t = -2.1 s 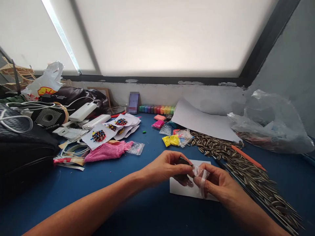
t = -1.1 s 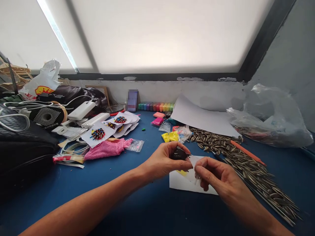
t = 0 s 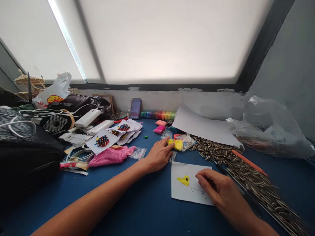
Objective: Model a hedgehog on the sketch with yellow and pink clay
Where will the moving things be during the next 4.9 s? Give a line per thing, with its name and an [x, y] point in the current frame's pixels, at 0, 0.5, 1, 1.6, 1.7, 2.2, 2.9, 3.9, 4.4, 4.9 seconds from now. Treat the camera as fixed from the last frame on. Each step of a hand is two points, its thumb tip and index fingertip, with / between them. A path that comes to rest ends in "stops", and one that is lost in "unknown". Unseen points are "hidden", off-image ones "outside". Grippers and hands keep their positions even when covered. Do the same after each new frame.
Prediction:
bag of yellow clay: [176, 144] hidden hidden [156, 144] stops
bag of red clay: [182, 138] [182, 138] [178, 131] [186, 142] [187, 144] [196, 159] [173, 136] [193, 145] [177, 148] hidden
left hand: [170, 151]/[174, 144] [178, 141]/[182, 138] [176, 131]/[179, 130] [189, 131]/[188, 138] [191, 132]/[189, 141] [205, 153]/[202, 156] [168, 136]/[171, 132] [191, 144]/[190, 139] [172, 142]/[178, 144] [174, 140]/[177, 136]
right hand: [196, 176]/[197, 185] [195, 176]/[195, 184] [195, 176]/[194, 184] [195, 176]/[195, 185] [197, 173]/[197, 182] [207, 161]/[208, 173] [199, 169]/[200, 179] [202, 165]/[202, 174] [202, 167]/[201, 175] [200, 167]/[201, 179]

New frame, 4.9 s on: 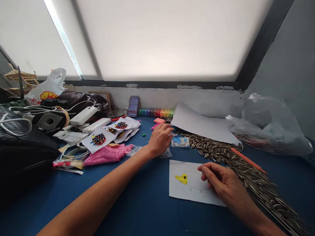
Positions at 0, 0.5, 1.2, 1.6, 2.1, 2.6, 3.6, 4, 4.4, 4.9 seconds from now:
bag of blue clay: [180, 141] [186, 148] [197, 163] [193, 174] [193, 161] [189, 169] [190, 178] [188, 186] [178, 155] hidden
left hand: [172, 138]/[175, 134] [175, 135]/[176, 139] [203, 160]/[199, 157] [193, 172]/[187, 172] [197, 171]/[189, 159] [194, 182]/[187, 173] [201, 177]/[199, 178] [198, 178]/[200, 183] [187, 151]/[188, 148] [179, 146]/[182, 147]
right hand: [199, 165]/[200, 177] [200, 166]/[200, 177] [208, 160]/[206, 169] [205, 163]/[204, 174] [196, 172]/[194, 178] [198, 175]/[195, 175] [199, 172]/[196, 175] [200, 177]/[205, 187] [208, 165]/[210, 168] [207, 161]/[206, 166]

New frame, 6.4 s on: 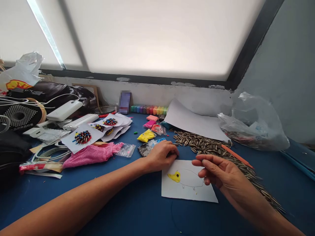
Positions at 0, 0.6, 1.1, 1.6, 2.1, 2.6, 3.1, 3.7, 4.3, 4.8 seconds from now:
paper with hedgehog sketch: [188, 180] [185, 184] [185, 188] [189, 181] stops
left hand: [173, 155]/[177, 157] [175, 156]/[179, 158] [170, 162]/[171, 164] [173, 161]/[175, 163] [176, 162]/[177, 164] [176, 160]/[178, 163] stops
right hand: [200, 158]/[196, 157] [195, 159]/[201, 178] [189, 171]/[193, 179] [187, 177]/[185, 181] [187, 174]/[185, 179] [185, 174]/[184, 180] [181, 172]/[176, 174] [178, 172]/[173, 176] [186, 179]/[172, 177] [184, 178]/[171, 177]

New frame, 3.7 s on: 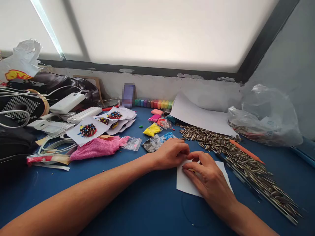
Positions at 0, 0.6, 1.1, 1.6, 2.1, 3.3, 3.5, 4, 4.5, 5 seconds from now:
paper with hedgehog sketch: [200, 178] [200, 178] [200, 178] [204, 180] [206, 183] [211, 185] stops
bag of yellow clay: [152, 130] [152, 130] [152, 130] [152, 130] [152, 130] [152, 130] [156, 131] [183, 132] [233, 163] [186, 130]
left hand: [186, 155]/[186, 158] [185, 155]/[186, 158] [186, 155]/[185, 158] [184, 155]/[186, 158] [179, 157]/[187, 159] [170, 126]/[171, 118] [160, 128]/[161, 122] [182, 127]/[181, 124] [225, 155]/[222, 144] [178, 126]/[174, 129]
right hand: [187, 167]/[183, 170] [196, 173]/[182, 171] [194, 172]/[181, 172] [211, 165]/[208, 172] [218, 163]/[218, 164] [210, 169]/[211, 178] [210, 169]/[210, 178] [210, 169]/[212, 179] [226, 158]/[221, 167] [229, 158]/[215, 164]

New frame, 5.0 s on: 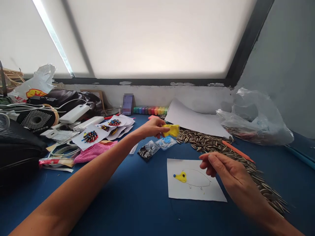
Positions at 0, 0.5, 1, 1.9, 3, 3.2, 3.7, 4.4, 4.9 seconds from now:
bag of yellow clay: [171, 130] [158, 132] [146, 133] stops
bag of red clay: [161, 128] [163, 127] [159, 120] [164, 129] stops
bag of bright pink clay: hidden hidden hidden [154, 124] [202, 152] [208, 144] [205, 143] [198, 153] [195, 154]
left hand: [170, 128]/[167, 132] [160, 131]/[162, 129] [159, 120]/[160, 121] [153, 127]/[154, 120] [206, 146]/[212, 141] [211, 149]/[213, 143] [210, 138]/[212, 141] [203, 158]/[199, 157] [199, 156]/[195, 159]
right hand: [208, 153]/[200, 161] [204, 156]/[197, 166] [203, 158]/[199, 172] [200, 160]/[197, 174] [206, 154]/[201, 160] [213, 150]/[205, 159] [202, 161]/[200, 165] [207, 152]/[212, 169] [205, 156]/[206, 166]

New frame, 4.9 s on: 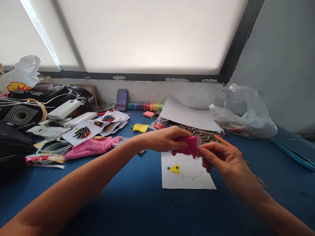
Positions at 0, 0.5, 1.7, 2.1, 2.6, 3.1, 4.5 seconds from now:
bag of bright pink clay: [188, 146] [187, 145] [186, 147] [187, 152] [193, 143] [197, 144] [205, 145]
left hand: [191, 148]/[188, 151] [197, 150]/[189, 153] [193, 155]/[188, 159] [187, 158]/[187, 158] [194, 145]/[200, 138] [198, 144]/[203, 139] [219, 165]/[202, 156]
right hand: [197, 147]/[198, 157] [199, 152]/[198, 157] [192, 155]/[191, 160] [191, 155]/[190, 163] [202, 144]/[204, 157] [202, 145]/[199, 156] [205, 145]/[214, 171]

